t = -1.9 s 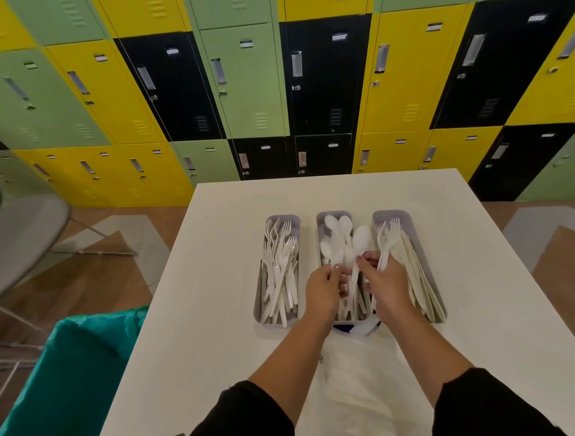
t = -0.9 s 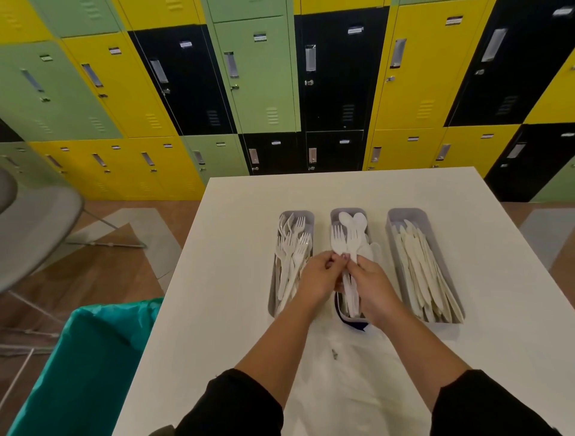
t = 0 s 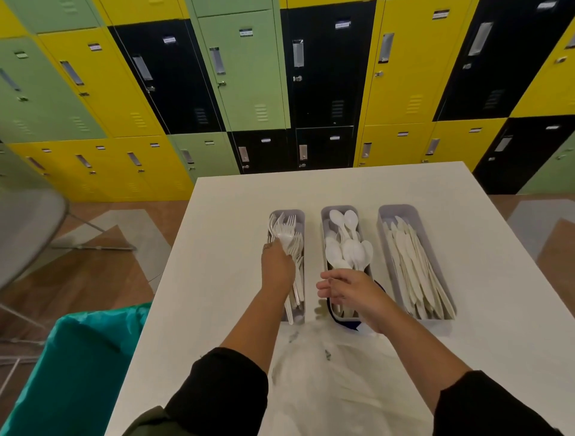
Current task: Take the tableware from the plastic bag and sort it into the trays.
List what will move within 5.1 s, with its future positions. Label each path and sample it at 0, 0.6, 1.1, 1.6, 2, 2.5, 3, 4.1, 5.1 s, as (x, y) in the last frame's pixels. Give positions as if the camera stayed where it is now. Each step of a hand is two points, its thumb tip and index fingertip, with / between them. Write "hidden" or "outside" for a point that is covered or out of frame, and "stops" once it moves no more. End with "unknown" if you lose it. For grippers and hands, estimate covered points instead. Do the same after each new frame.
translucent plastic bag: (346, 382) outside outside outside outside outside outside (358, 425) (374, 388)
bunch of white plastic spoons: hidden hidden hidden (386, 426) outside (385, 418) (385, 425) (409, 395) (448, 350)
white plastic knives: hidden hidden hidden hidden hidden hidden (346, 410) (385, 371) (425, 315)
left hand: (281, 258)/(288, 249) (358, 366)/(355, 361) outside/(320, 392) (340, 425)/(321, 414) outside/(318, 430) outside/(318, 422) (346, 409)/(347, 405) (317, 379)/(332, 387) (439, 317)/(447, 331)
right hand: (331, 281)/(321, 275) (354, 334)/(349, 330) outside/(347, 400) outside/(381, 418) outside/(372, 435) (370, 432)/(365, 421) (365, 429)/(358, 420) (379, 391)/(375, 394) (421, 323)/(402, 313)

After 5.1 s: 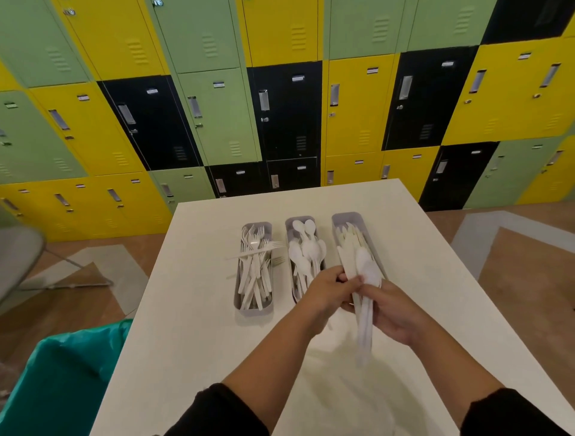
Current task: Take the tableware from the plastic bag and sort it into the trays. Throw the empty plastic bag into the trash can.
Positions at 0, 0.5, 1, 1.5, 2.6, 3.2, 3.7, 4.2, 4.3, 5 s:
translucent plastic bag: (350, 391) (350, 391) (350, 391) (350, 391) (350, 391) (350, 391) (350, 391) (303, 362) (298, 363) (303, 386)
bunch of white plastic spoons: (367, 297) (395, 288) (396, 286) (368, 273) (326, 251) (313, 263) (308, 261) stops
white plastic knives: (350, 274) (350, 266) (355, 252) (354, 247) hidden hidden hidden hidden hidden hidden
left hand: (360, 275)/(366, 283) (348, 256)/(358, 257) (349, 237)/(343, 229) (336, 313)/(337, 298) (332, 264)/(326, 265) (313, 268)/(309, 263) (310, 283)/(309, 272) (278, 368)/(283, 342) (268, 348)/(274, 340) outside/(281, 372)
right hand: (348, 281)/(335, 276) (388, 272)/(377, 267) (388, 259)/(382, 256) (365, 260)/(359, 251) (326, 241)/(325, 225) (316, 257)/(314, 244) (310, 282)/(313, 257) (281, 376)/(284, 314) (284, 391)/(282, 321) outside/(300, 371)

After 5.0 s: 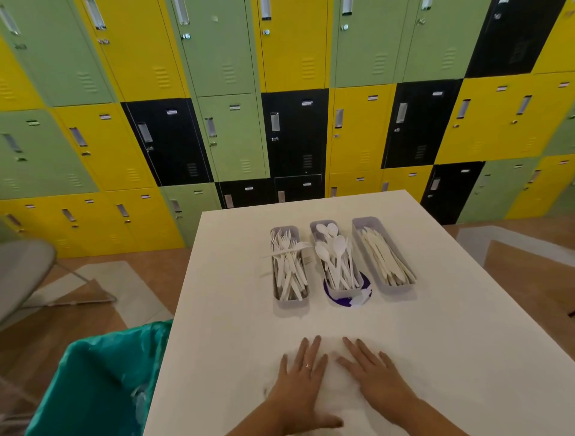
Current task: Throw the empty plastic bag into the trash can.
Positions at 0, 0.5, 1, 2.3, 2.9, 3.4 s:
translucent plastic bag: (337, 378) (333, 361) (317, 334) (138, 377) outside outside
left hand: (345, 416)/(324, 356) (304, 360)/(307, 337) (317, 323)/(303, 311) (115, 394)/(107, 387) outside outside
right hand: (375, 425)/(340, 357) (350, 355)/(333, 330) (316, 313)/(301, 310) (135, 379)/(141, 359) outside/(108, 435) outside/(123, 425)

